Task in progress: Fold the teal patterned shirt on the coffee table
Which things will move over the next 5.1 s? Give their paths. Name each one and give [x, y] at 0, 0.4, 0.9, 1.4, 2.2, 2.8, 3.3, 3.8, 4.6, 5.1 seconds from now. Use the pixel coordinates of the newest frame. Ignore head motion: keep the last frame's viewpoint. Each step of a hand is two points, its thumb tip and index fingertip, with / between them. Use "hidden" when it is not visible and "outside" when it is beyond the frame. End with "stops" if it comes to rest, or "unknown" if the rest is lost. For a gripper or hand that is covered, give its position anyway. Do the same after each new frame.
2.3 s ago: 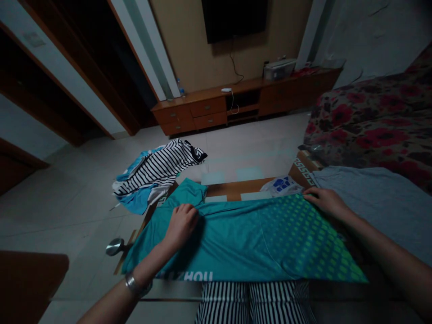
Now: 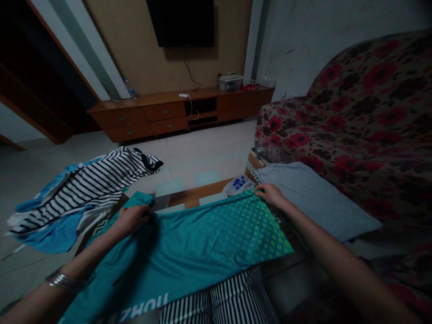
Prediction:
teal patterned shirt: [188, 247] [188, 245] [182, 250] [178, 253] [166, 299] [166, 299] [166, 299] [153, 277] [136, 309] [146, 316]
left hand: [146, 216]/[149, 217] [148, 214]/[150, 214] [168, 224]/[172, 211] [180, 230]/[178, 214] [170, 283]/[168, 255] [170, 308]/[169, 274] [177, 310]/[172, 273] [114, 218]/[114, 216] [95, 230]/[101, 229] [101, 320]/[103, 316]
right hand: [256, 194]/[254, 193] [253, 189]/[250, 188] [239, 201]/[233, 196] [240, 202]/[238, 191] [257, 227]/[252, 214] [260, 238]/[255, 225] [253, 225]/[249, 214] [150, 222]/[149, 222] [146, 241]/[139, 243] [144, 254]/[147, 255]

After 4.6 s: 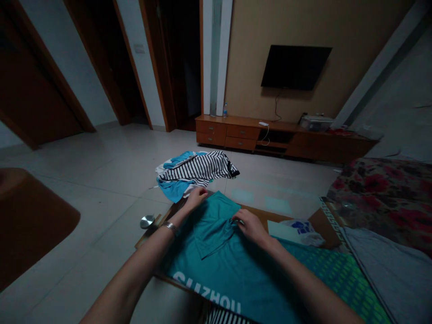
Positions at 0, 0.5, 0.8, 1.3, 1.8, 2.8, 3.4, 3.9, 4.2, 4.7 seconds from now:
teal patterned shirt: [251, 265] [255, 275] [255, 270] [249, 264] [249, 265] [249, 263] [251, 269] [248, 269] [256, 279] [257, 273]
left hand: [207, 195]/[207, 197] [203, 256]/[203, 254] [201, 226]/[202, 226] [213, 188]/[214, 187] [214, 190]/[216, 187] [215, 191]/[214, 187] [191, 244]/[194, 227] [157, 232]/[157, 232] [164, 248]/[162, 245] [202, 243]/[203, 227]
right hand: [237, 222]/[232, 222] [231, 232]/[232, 233] [233, 220]/[232, 220] [235, 202]/[233, 203] [236, 207]/[234, 205] [239, 205]/[238, 199] [228, 221]/[226, 213] [260, 250]/[257, 234] [317, 282]/[312, 264] [332, 290]/[327, 272]

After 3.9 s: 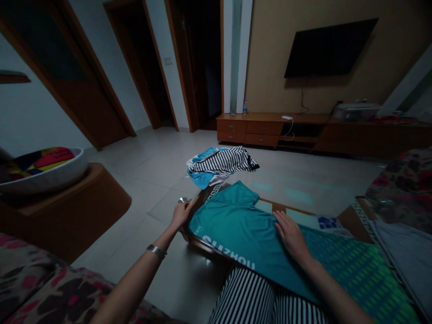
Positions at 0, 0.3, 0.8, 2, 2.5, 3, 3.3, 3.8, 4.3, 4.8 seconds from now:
teal patterned shirt: [265, 238] [271, 247] [272, 244] [257, 233] [267, 244] [272, 245] [273, 245] [271, 246] [267, 245] [272, 249]
left hand: [193, 205]/[192, 206] [198, 216]/[196, 215] [226, 216]/[226, 205] [234, 219]/[238, 209] [234, 221]/[237, 211] [229, 224]/[234, 214] [227, 222]/[232, 216] [212, 212]/[214, 206] [209, 213]/[212, 204] [206, 209]/[210, 203]
right hand: [276, 225]/[273, 214] [330, 257]/[328, 244] [347, 266]/[344, 252] [237, 181]/[238, 181] [235, 206]/[228, 203] [256, 214]/[252, 213] [252, 207]/[256, 206] [254, 212]/[249, 208] [226, 230]/[221, 230] [228, 239]/[225, 238]

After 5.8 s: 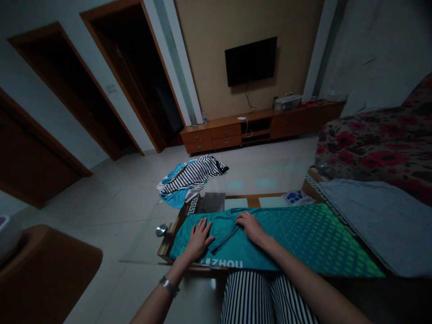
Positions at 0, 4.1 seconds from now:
teal patterned shirt: [257, 238] [233, 243]
left hand: [212, 236]/[211, 223] [205, 207]/[205, 202]
right hand: [241, 224]/[234, 226] [204, 258]/[198, 249]

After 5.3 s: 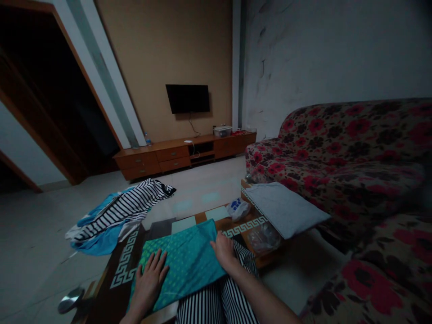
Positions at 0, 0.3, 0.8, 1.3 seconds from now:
right hand: [213, 244]/[217, 237] [212, 247]/[215, 246] [219, 240]/[219, 234] [213, 237]/[208, 235]

